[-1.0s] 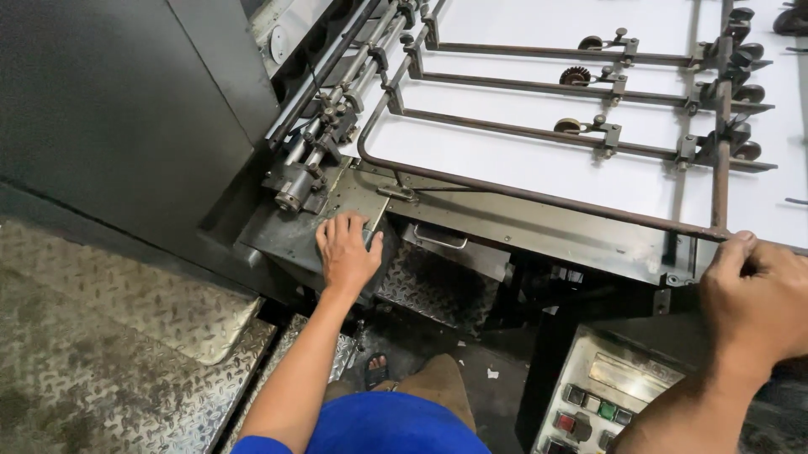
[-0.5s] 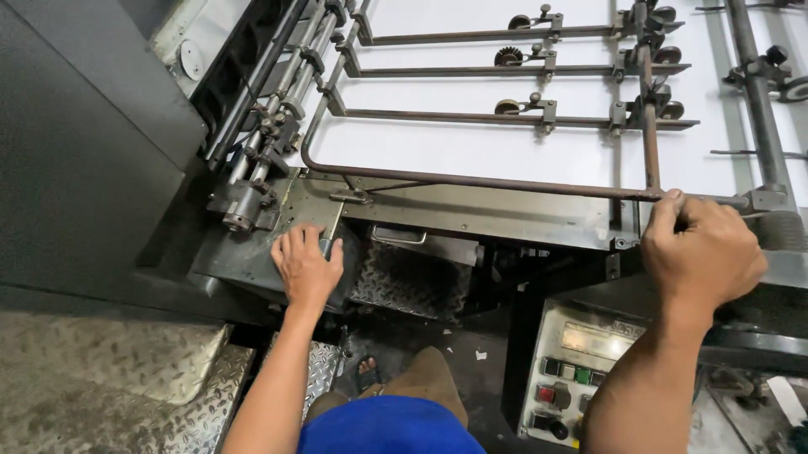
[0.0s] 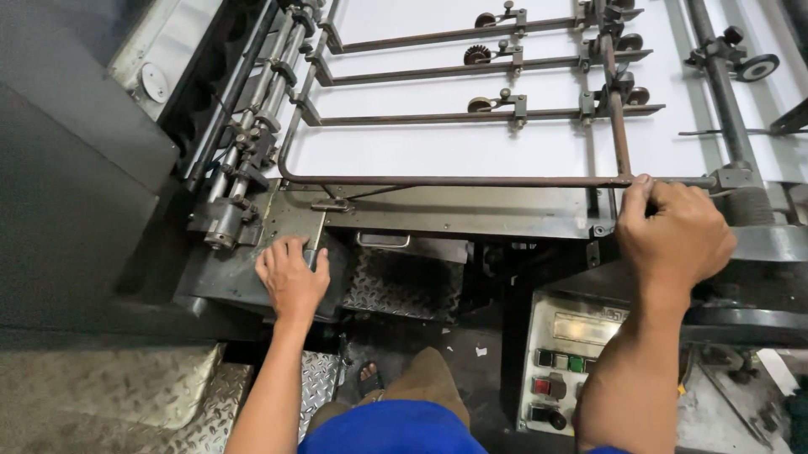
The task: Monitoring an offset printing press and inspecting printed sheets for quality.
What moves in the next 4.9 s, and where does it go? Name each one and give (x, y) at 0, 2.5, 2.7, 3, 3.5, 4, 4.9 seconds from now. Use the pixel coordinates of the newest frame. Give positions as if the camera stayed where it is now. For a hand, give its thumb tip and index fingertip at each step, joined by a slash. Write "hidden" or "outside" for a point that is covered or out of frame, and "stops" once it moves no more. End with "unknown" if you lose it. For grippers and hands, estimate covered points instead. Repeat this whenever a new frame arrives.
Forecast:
right hand: (651, 195)/(645, 208) (611, 179)/(614, 190) (608, 179)/(617, 193) (621, 185)/(631, 193) unknown

